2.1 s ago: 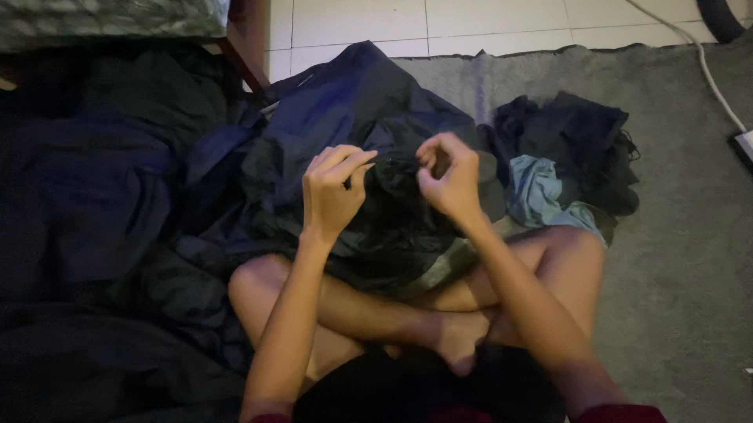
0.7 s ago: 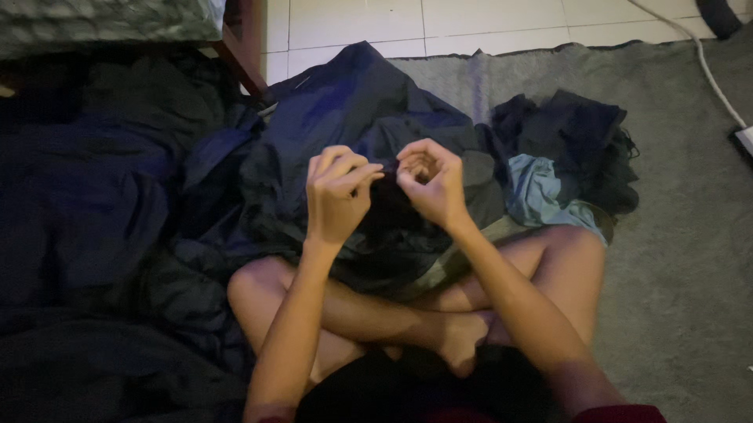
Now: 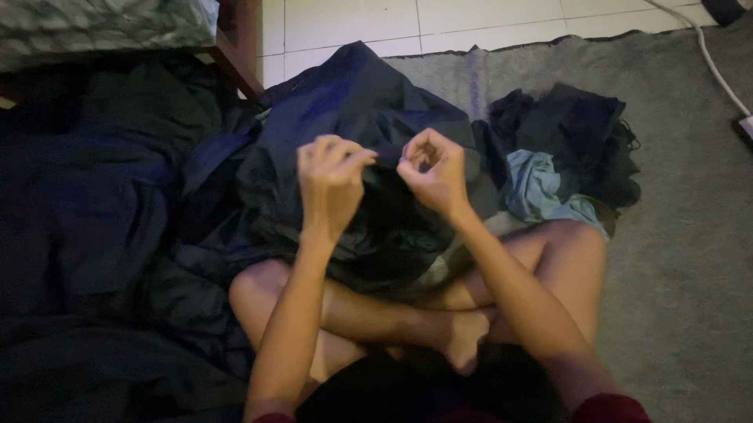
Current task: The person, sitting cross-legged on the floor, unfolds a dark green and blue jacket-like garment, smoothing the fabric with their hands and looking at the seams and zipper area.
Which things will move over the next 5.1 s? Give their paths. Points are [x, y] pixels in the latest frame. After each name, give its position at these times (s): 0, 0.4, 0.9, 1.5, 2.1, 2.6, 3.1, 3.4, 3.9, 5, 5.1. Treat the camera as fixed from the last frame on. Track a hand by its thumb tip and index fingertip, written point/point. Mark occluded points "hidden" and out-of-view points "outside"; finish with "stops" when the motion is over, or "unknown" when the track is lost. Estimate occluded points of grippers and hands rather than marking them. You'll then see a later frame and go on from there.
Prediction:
dark navy jacket with green lining: [371, 165] [368, 166] [369, 164] [364, 161] [361, 165] [362, 155] [350, 135] [356, 150] [362, 143] [373, 139] [377, 137]
left hand: [371, 161]/[374, 164] [400, 173]/[392, 155] [375, 153]/[375, 159] [350, 144]/[356, 150] [343, 142]/[354, 148] [309, 125]/[318, 129] [166, 92]/[184, 91] [243, 101]/[254, 103] [278, 90]/[288, 92] [372, 143]/[376, 149] [368, 150]/[374, 157]
right hand: [404, 165]/[409, 161] [412, 159]/[414, 149] [404, 180]/[407, 173] [398, 213]/[388, 178] [418, 164]/[411, 141] [459, 112]/[456, 95] [492, 35]/[502, 19] [460, 103]/[459, 72] [382, 205]/[380, 180] [372, 160]/[382, 144] [374, 166]/[381, 154]

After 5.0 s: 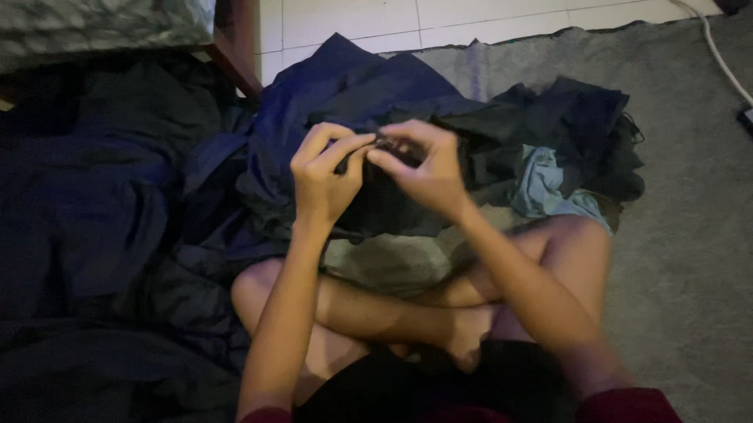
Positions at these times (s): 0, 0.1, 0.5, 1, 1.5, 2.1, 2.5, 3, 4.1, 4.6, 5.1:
left hand: [369, 140]/[373, 146] [365, 147]/[371, 154] [351, 159]/[357, 168] [383, 176]/[378, 155] [378, 157]/[375, 160] [407, 157]/[404, 140] [412, 146]/[411, 129] [402, 152]/[417, 156] [416, 167]/[412, 143] [375, 161]/[387, 148] [305, 170]/[305, 143]
right hand: [370, 157]/[380, 140] [372, 163]/[379, 151] [382, 167]/[384, 166] [396, 163]/[396, 151] [418, 157]/[420, 150] [430, 150]/[433, 136] [413, 161]/[416, 131] [413, 143]/[413, 136] [413, 171]/[417, 162] [393, 188]/[389, 130] [459, 128]/[450, 98]

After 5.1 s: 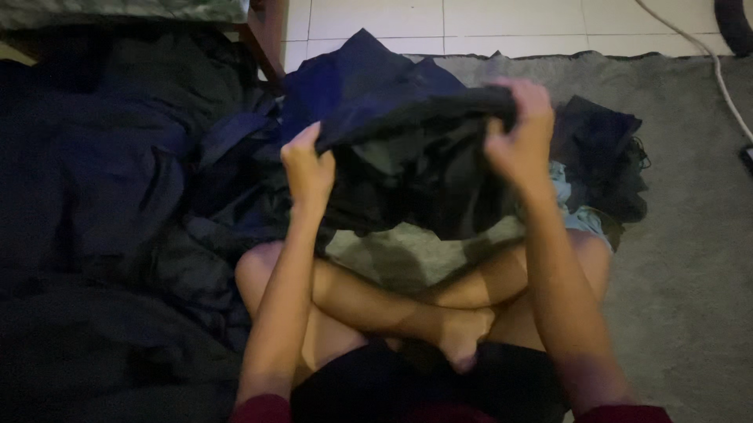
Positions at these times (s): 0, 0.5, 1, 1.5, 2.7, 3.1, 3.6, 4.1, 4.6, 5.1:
dark navy jacket with green lining: [400, 141] [413, 145] [427, 145] [432, 147] [430, 152] [435, 149] [431, 148] [405, 129] [423, 144] [411, 146]
left hand: [329, 155]/[333, 129] [359, 167]/[362, 148] [406, 171]/[394, 151] [437, 177]/[426, 138] [374, 122]/[371, 124] [440, 219]/[417, 125] [406, 144]/[393, 112] [329, 147]/[315, 142] [439, 231]/[398, 164] [393, 240]/[398, 209]
right hand: [486, 129]/[482, 98] [485, 128]/[473, 117] [490, 129]/[467, 110] [427, 151]/[435, 123] [444, 224]/[458, 118] [456, 180]/[450, 155] [458, 183]/[523, 119] [445, 48]/outside [443, 205]/[475, 156] [424, 151]/[461, 109]

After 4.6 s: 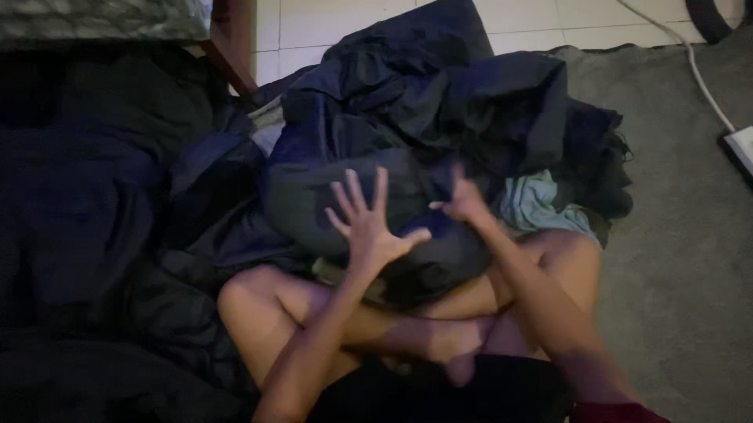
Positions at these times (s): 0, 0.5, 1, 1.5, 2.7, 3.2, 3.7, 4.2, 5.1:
dark navy jacket with green lining: [400, 153] [388, 156] [378, 150] [385, 160] [375, 143] [343, 119] [389, 210] [377, 208] [389, 199]
left hand: [423, 243]/[375, 178] [377, 253]/[380, 220] [389, 245]/[423, 214] [342, 220]/[373, 172] [311, 164]/[299, 154] [167, 88]/[188, 63] [290, 373]/[330, 359] [327, 196]/[277, 173] [280, 201]/[250, 184]
right hand: [425, 213]/[454, 161] [402, 161]/[437, 114] [399, 28]/outside [442, 155]/[447, 156] [425, 227]/[402, 168] unknown

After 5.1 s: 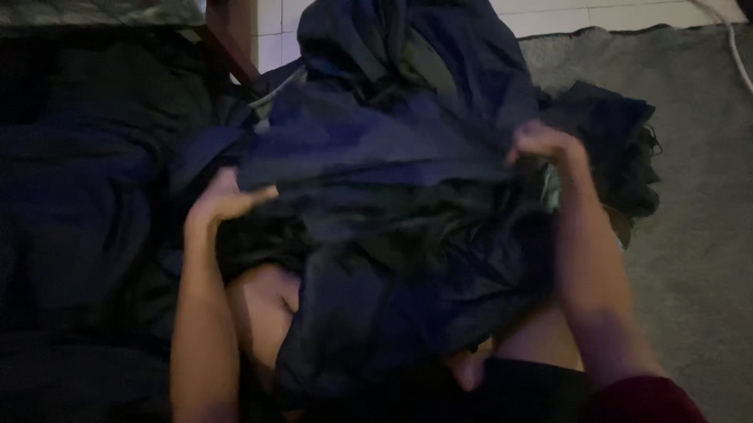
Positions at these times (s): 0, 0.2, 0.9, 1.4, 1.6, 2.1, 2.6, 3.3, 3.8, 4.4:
dark navy jacket with green lining: [400, 194] [405, 192] [407, 173] [408, 180] [408, 181] [388, 169] [395, 168] [393, 170] [396, 175] [377, 184]
left hand: [286, 196]/[254, 177] [306, 167]/[290, 173] [348, 163]/[325, 179] [355, 136]/[340, 128] [380, 121]/[360, 107] [294, 25]/[263, 38] [316, 131]/[299, 140] [275, 113]/[255, 118] [274, 147]/[247, 131] [386, 141]/[383, 144]
right hand: [495, 135]/[500, 151] [469, 147]/[488, 152] [439, 61]/[427, 53] [436, 100]/[448, 97] [416, 83]/[410, 101] [385, 30]/outside [455, 121]/[482, 91] [481, 92]/[506, 87] [482, 78]/[500, 80] [399, 173]/[400, 157]

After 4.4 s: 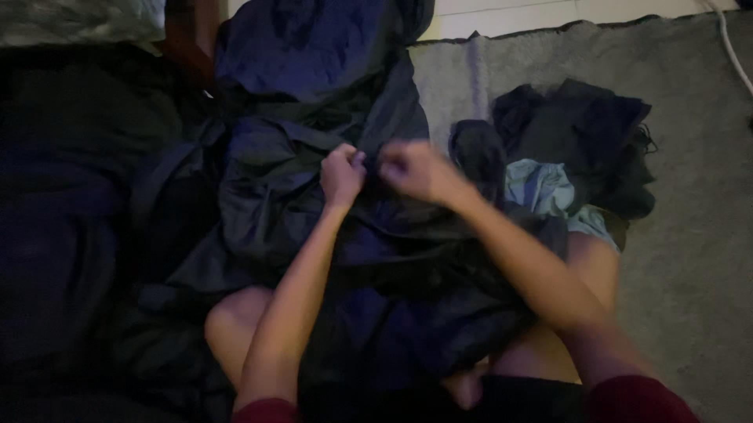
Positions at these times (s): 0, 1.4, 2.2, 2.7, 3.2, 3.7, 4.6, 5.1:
dark navy jacket with green lining: [359, 200] [376, 198] [374, 198] [377, 195] [369, 163] [371, 202] [361, 151] [354, 142]
left hand: [365, 153]/[363, 156] [272, 145]/[256, 156] [361, 394]/[339, 354] [327, 338]/[314, 323] [268, 254]/[275, 226] [198, 303]/[213, 293] [314, 251]/[271, 217] [275, 262]/[268, 238]
right hand: [380, 188]/[381, 170] [426, 155]/[427, 108] [464, 251]/[448, 235] [468, 298]/[459, 293] [490, 207]/[494, 204] [555, 212]/[532, 210] [463, 201]/[469, 161] [463, 219]/[464, 175]

